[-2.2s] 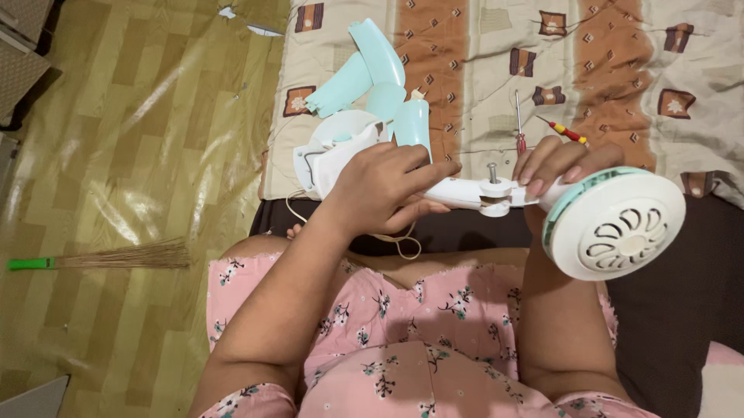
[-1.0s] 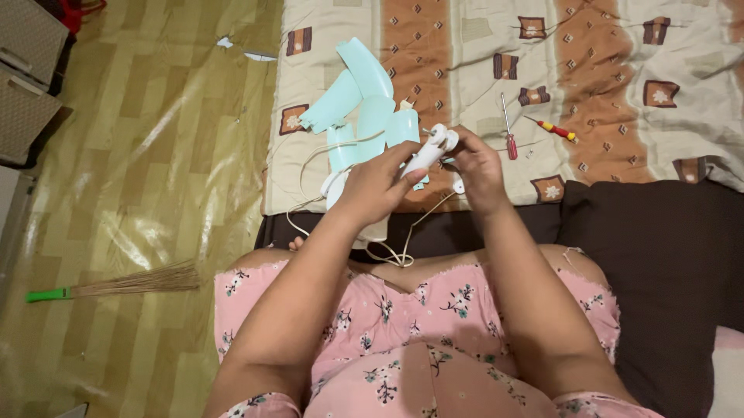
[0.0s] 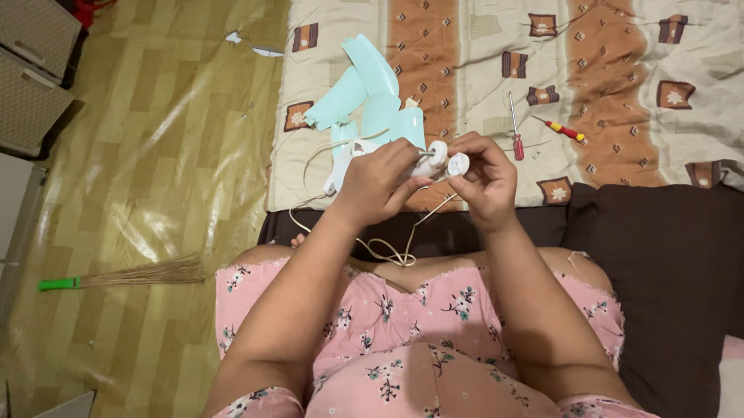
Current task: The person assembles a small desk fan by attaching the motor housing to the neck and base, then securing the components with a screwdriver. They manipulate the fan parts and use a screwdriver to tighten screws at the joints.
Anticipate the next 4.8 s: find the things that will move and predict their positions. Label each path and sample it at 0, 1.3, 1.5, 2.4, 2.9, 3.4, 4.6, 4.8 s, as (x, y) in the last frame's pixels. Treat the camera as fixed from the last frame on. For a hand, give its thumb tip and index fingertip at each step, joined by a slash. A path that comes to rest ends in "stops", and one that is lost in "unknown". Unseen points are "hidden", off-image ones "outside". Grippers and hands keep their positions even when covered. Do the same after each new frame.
white fan neck with clip base: (389, 182) (391, 179) (393, 178) (422, 193) (432, 231) (432, 238) (372, 197) (373, 200)
left hand: (431, 182)/(419, 156) (434, 185)/(420, 162) (427, 180)/(416, 156) (415, 167)/(424, 144) (432, 200)/(436, 123) (440, 204)/(453, 138) (453, 207)/(474, 162) (442, 191)/(453, 144)
right hand: (450, 176)/(454, 152) (488, 148)/(480, 141) (452, 167)/(456, 152) (402, 239)/(401, 226) (511, 196)/(504, 185) (509, 181)/(530, 156) (534, 163)/(540, 145) (530, 158)/(532, 150)

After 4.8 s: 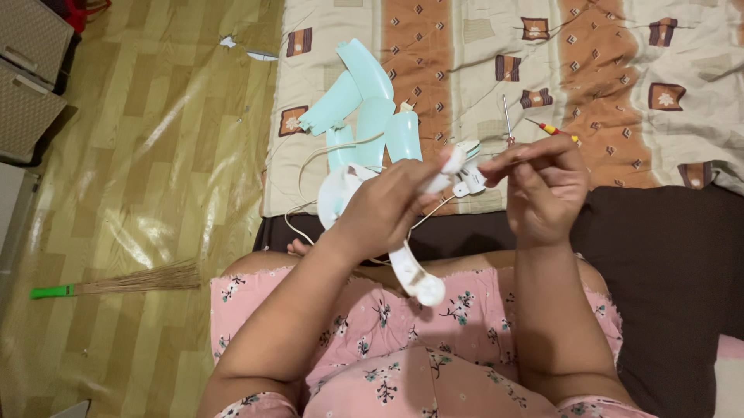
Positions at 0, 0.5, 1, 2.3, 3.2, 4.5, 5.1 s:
white and teal fan motor housing: (470, 166) (470, 166) (470, 166) (470, 166) (470, 166) (518, 102) (536, 114)
white fan neck with clip base: (366, 207) (399, 242) (399, 248) (405, 257) (385, 226) (398, 227) (386, 216)
left hand: (436, 196)/(445, 149) (424, 190)/(443, 147) (429, 195)/(450, 155) (435, 199)/(457, 170) (384, 158)/(402, 122) (428, 180)/(432, 137) (435, 194)/(440, 154)
right hand: (523, 161)/(525, 153) (478, 178)/(485, 162) (478, 177)/(491, 170) (474, 176)/(488, 166) (465, 143)/(464, 122) (534, 135)/(552, 89) (552, 174)/(545, 124)

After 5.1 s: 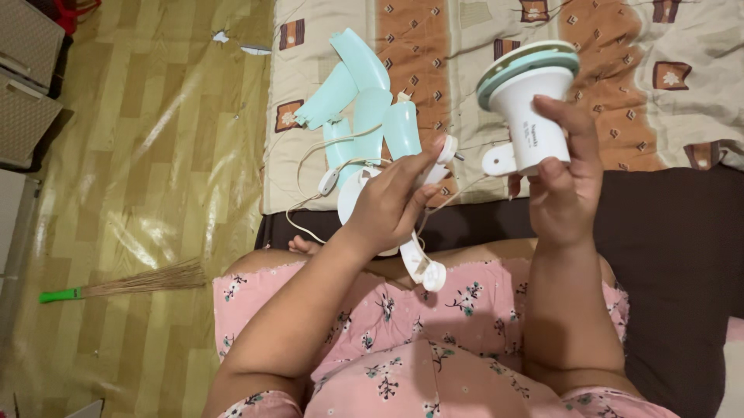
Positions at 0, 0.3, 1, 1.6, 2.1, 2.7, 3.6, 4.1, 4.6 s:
white and teal fan motor housing: (531, 107) (518, 116) (509, 124) (512, 124) (501, 120) (472, 122) (406, 99) (382, 88) (370, 81)
white fan neck with clip base: (384, 211) (378, 203) (376, 204) (373, 201) (382, 207) (390, 231) (387, 231) stops
cream power cord with switch: (300, 225) (300, 225) (300, 225) (300, 225) (300, 225) (300, 225) (300, 225) (387, 200) (391, 196)
left hand: (433, 187)/(437, 146) (448, 198)/(449, 158) (450, 205)/(457, 161) (453, 210)/(471, 170) (461, 210)/(470, 167) (450, 194)/(435, 163) (383, 131)/(377, 130) (347, 120)/(347, 120) (328, 114)/(333, 115)
right hand: (553, 164)/(545, 112) (527, 172)/(523, 126) (516, 179)/(511, 130) (512, 179)/(511, 134) (506, 170)/(500, 127) (457, 155)/(473, 124) (391, 199)/(393, 191) (390, 221)/(400, 207) (400, 204)/(393, 189)

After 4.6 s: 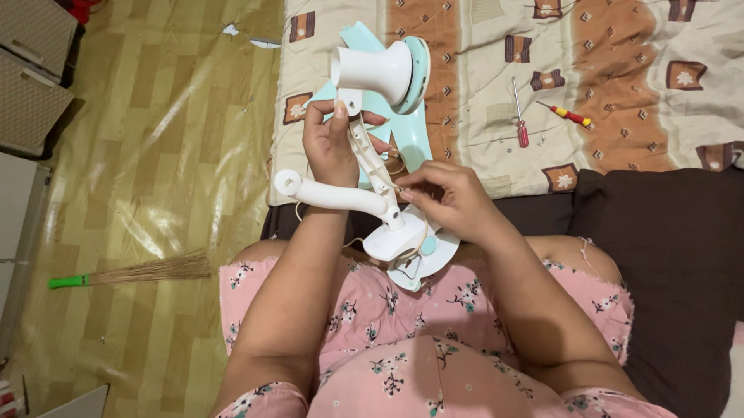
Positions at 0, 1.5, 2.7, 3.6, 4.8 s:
white and teal fan motor housing: (384, 73) (385, 77) (408, 89) (393, 106) (408, 109)
cream power cord with switch: (401, 190) (397, 208) (297, 227) stops
left hand: (339, 107)/(343, 108) (339, 104)/(344, 108) (385, 111)/(379, 113) (384, 123)/(373, 126) (401, 131)/(386, 125)
right hand: (409, 199)/(402, 184) (402, 209)/(390, 198) (373, 205)/(389, 188) (387, 177)/(398, 176) (395, 177)/(392, 178)

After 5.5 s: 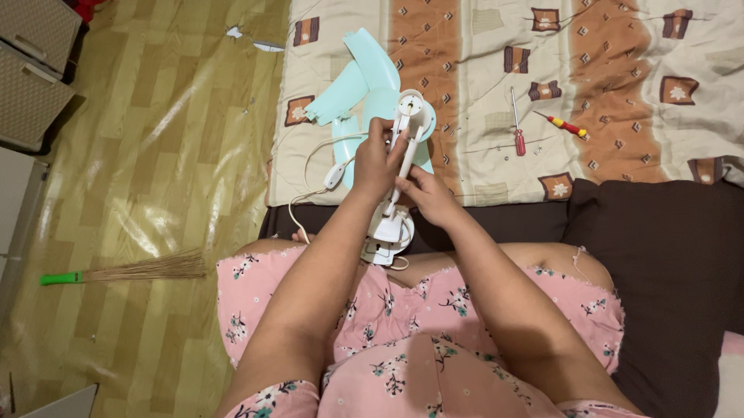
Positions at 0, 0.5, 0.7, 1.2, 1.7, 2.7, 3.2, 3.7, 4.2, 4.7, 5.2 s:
white and teal fan motor housing: (414, 113) (410, 108) (410, 110) (397, 97) (403, 94) (360, 69) (384, 80) (382, 78) (394, 88) (405, 89) (393, 86)
white fan neck with clip base: (389, 215) (394, 214) (395, 214) (393, 208) (394, 210) (378, 172) (379, 177) (383, 181) (389, 189) (391, 196) (388, 191)
cream power cord with switch: (300, 225) (300, 225) (300, 225) (406, 185) (403, 185) (373, 216) (384, 224) (359, 247) (430, 201) (413, 185) (396, 203)
left hand: (406, 132)/(392, 126) (400, 127)/(386, 125) (396, 126)/(385, 127) (367, 107)/(363, 111) (365, 111)/(361, 110) (334, 100)/(323, 95) (359, 125)/(344, 110) (352, 116)/(343, 109) (363, 124)/(353, 114) (367, 127)/(356, 116) (359, 116)/(352, 111)
right hand: (396, 180)/(392, 173) (392, 179)/(392, 172) (381, 179)/(392, 170) (400, 190)/(412, 182) (414, 186)/(414, 186) (374, 218)/(368, 202) (389, 221)/(375, 200) (356, 263)/(346, 212) (436, 203)/(424, 209) (380, 207)/(389, 183) (393, 226)/(380, 211)

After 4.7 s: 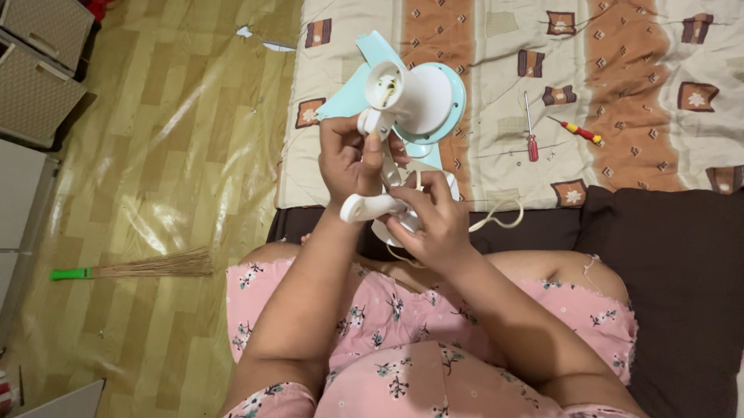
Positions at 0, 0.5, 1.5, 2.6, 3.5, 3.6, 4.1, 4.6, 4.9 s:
white and teal fan motor housing: (415, 96) (403, 92) (362, 78) (392, 87) (408, 92) (407, 91) (409, 90) stops
white fan neck with clip base: (399, 203) (395, 198) (365, 177) (379, 189) (407, 196) (410, 191) (417, 182) (435, 186) (436, 186)
cream power cord with switch: (421, 192) (402, 209) (345, 276) (337, 244) (394, 238) (392, 233) (390, 238) (395, 227) (392, 230)
left hand: (375, 134)/(365, 122) (368, 122)/(360, 117) (352, 101)/(338, 100) (387, 111)/(369, 106) (407, 108)/(389, 108) (407, 108)/(387, 107) (409, 108)/(389, 108) (394, 105)/(385, 106) (392, 107)/(383, 109)
right hand: (387, 214)/(396, 190) (400, 234)/(387, 219) (346, 311)/(327, 289) (331, 272)/(333, 254) (425, 208)/(416, 217) (409, 216)/(408, 220) (412, 204)/(427, 193) (405, 216)/(405, 203) (399, 203)/(397, 208)

